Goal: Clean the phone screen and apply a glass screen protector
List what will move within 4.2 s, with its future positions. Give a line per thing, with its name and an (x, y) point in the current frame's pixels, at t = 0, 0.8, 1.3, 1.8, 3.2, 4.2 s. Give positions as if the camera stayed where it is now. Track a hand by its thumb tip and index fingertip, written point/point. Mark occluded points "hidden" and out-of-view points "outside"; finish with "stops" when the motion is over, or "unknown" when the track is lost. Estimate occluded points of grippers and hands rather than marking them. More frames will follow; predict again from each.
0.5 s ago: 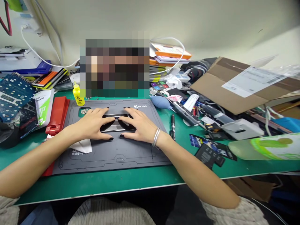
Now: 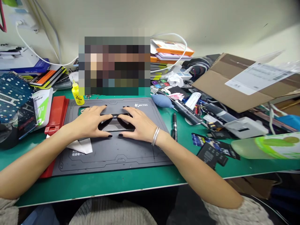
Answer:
left hand: (109, 134)/(111, 117) (112, 134)/(113, 116) (104, 132)/(107, 116) (104, 130)/(107, 116) (103, 127)/(106, 115) (101, 129)/(106, 116)
right hand: (120, 134)/(118, 117) (120, 133)/(119, 116) (122, 141)/(118, 127) (120, 146)/(114, 130) (121, 144)/(116, 129) (133, 138)/(132, 131)

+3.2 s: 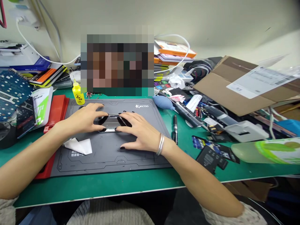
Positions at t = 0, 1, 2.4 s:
right hand: (121, 145)/(116, 130) (133, 139)/(132, 132) (132, 130)/(134, 123)

